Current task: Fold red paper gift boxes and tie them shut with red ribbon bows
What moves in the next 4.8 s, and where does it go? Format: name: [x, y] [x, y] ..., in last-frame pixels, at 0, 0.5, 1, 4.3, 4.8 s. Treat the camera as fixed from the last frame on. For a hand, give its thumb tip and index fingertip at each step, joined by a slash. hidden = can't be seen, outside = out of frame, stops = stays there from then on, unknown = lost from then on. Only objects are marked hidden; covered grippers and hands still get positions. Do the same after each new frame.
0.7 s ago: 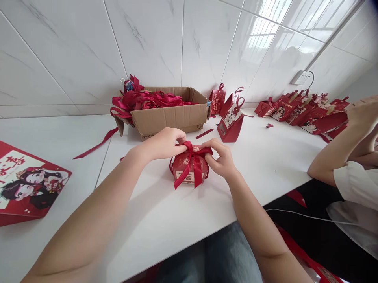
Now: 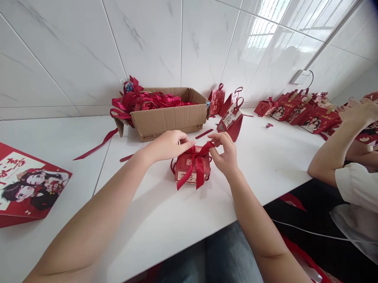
small red gift box with ribbon bow: [192, 167] [191, 166] [192, 167] [239, 127] [239, 127]
red gift box with cartoon wedding couple: [28, 186] [28, 186] [28, 186] hidden [160, 160]
right hand: [213, 146]/[208, 140] [210, 151]/[194, 152] [208, 151]/[193, 154] [220, 145]/[222, 142] [221, 147]/[221, 143]

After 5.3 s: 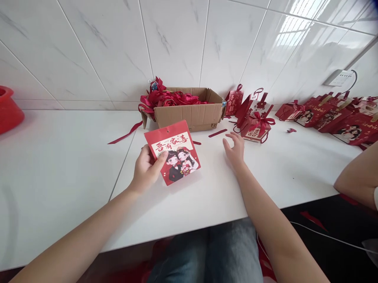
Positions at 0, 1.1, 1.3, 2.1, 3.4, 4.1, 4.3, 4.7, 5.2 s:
red gift box with cartoon wedding couple: [174, 153] [175, 161] [177, 198] [180, 202] [177, 179] [181, 186] stops
tan handle strap with gold stud: hidden hidden hidden hidden [177, 87] [185, 147] [181, 149] [201, 132] [196, 132]
left hand: [168, 153]/[163, 146] [160, 166]/[162, 163] [162, 161]/[161, 155] [180, 165]/[177, 174] [173, 153]/[171, 160] [177, 158]/[173, 164] stops
right hand: [225, 141]/[225, 136] [194, 156]/[190, 156] [193, 171]/[189, 172] [184, 171]/[189, 177] [184, 90]/[176, 85] [186, 143]/[183, 143] [181, 149]/[183, 151] [201, 134]/[200, 134] [200, 134]/[199, 135]

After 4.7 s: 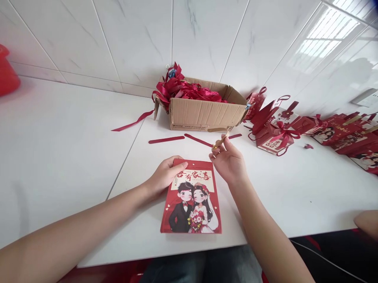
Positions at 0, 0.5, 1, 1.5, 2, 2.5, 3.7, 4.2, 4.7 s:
red gift box with cartoon wedding couple: [192, 197] [192, 198] [192, 198] [192, 189] [191, 178] stops
tan handle strap with gold stud: [223, 135] [219, 134] [217, 136] [217, 143] [238, 158] [231, 168] [235, 170] [235, 173] [238, 174]
left hand: [192, 163]/[186, 167] [192, 163]/[185, 169] [192, 164]/[185, 169] [187, 156]/[180, 160] [181, 168]/[182, 169] [184, 175]/[191, 170] [185, 179]/[192, 174] stops
right hand: [224, 137]/[221, 137] [224, 138]/[222, 138] [216, 144]/[217, 137] [205, 153]/[209, 151] [206, 172]/[210, 171] [198, 177]/[201, 180] [199, 177]/[203, 180] [201, 175]/[203, 179] [203, 171]/[205, 176]

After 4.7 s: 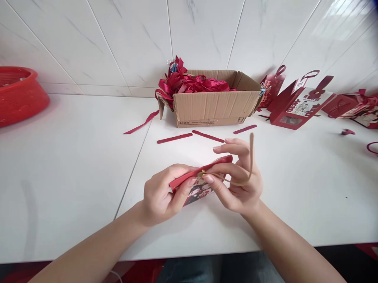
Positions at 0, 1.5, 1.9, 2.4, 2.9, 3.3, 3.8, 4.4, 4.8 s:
red gift box with cartoon wedding couple: [198, 181] [193, 174] [194, 177] [187, 174] [182, 181] [186, 178] [186, 178] [186, 178] [188, 184]
tan handle strap with gold stud: [250, 175] [248, 197] [247, 205] [238, 220] [223, 230] [203, 232] [196, 235] [208, 237] [204, 228]
left hand: [191, 179]/[197, 173] [198, 194]/[201, 188] [196, 191]/[199, 191] [186, 179]/[188, 173] [184, 189]/[192, 182] [186, 183]/[192, 186] [185, 184]/[188, 187] [173, 177]/[171, 155] [185, 177]/[187, 170]
right hand: [209, 171]/[211, 177] [206, 191]/[204, 183] [202, 194]/[207, 184] [207, 181]/[205, 190] [201, 188]/[197, 197] [203, 190]/[197, 199] [203, 190]/[195, 199] [209, 187]/[202, 199] [213, 178]/[204, 188]

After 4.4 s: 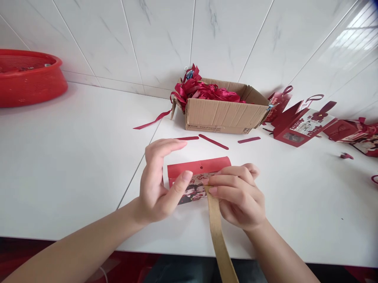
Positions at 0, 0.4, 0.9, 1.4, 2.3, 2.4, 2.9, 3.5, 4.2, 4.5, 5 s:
red gift box with cartoon wedding couple: [198, 179] [199, 180] [201, 181] [202, 174] [203, 169] [203, 171] [207, 176] [207, 174] [206, 164] [207, 161] [210, 158]
tan handle strap with gold stud: [216, 230] [212, 221] [230, 216] [286, 173] [228, 203] [226, 217] [226, 221] [244, 227] [203, 210] [200, 234] [217, 218]
left hand: [188, 172]/[190, 151] [198, 173]/[200, 167] [197, 173]/[198, 162] [194, 162]/[187, 142] [198, 157]/[192, 152] [199, 159]/[193, 154] [203, 172]/[204, 164] [200, 184]/[207, 186] [207, 213]/[199, 204] [196, 192]/[199, 205] [218, 235]/[228, 242]
right hand: [218, 185]/[212, 194] [222, 178]/[215, 185] [231, 176]/[234, 179] [244, 162]/[248, 161] [226, 163]/[224, 167] [223, 168]/[221, 171] [216, 171]/[214, 172] [215, 181]/[215, 182] [208, 180]/[204, 186] [211, 175]/[205, 181] [220, 168]/[214, 174]

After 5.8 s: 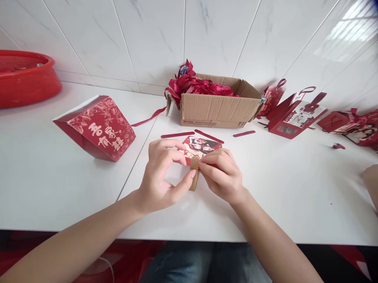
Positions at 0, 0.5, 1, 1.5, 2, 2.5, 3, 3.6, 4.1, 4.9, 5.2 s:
tan handle strap with gold stud: [194, 173] [197, 176] [189, 166] [189, 167] [192, 172] [192, 182] [192, 177] [191, 177] [191, 175] stops
left hand: [192, 169]/[188, 171] [189, 173]/[202, 166] [191, 164]/[197, 159] [188, 163]/[196, 159] [192, 167]/[200, 166] [194, 176]/[202, 171] [189, 172]/[196, 167] [194, 175]/[197, 171] [191, 173]/[201, 163] [190, 172]/[198, 168] [190, 170]/[196, 170]
right hand: [202, 165]/[198, 172] [205, 164]/[200, 170] [201, 165]/[197, 173] [200, 165]/[197, 170] [202, 165]/[199, 170] [202, 167]/[203, 161] [201, 169]/[195, 160] [200, 171]/[198, 167] [200, 169]/[196, 169] [199, 168]/[196, 166] [199, 169]/[197, 170]

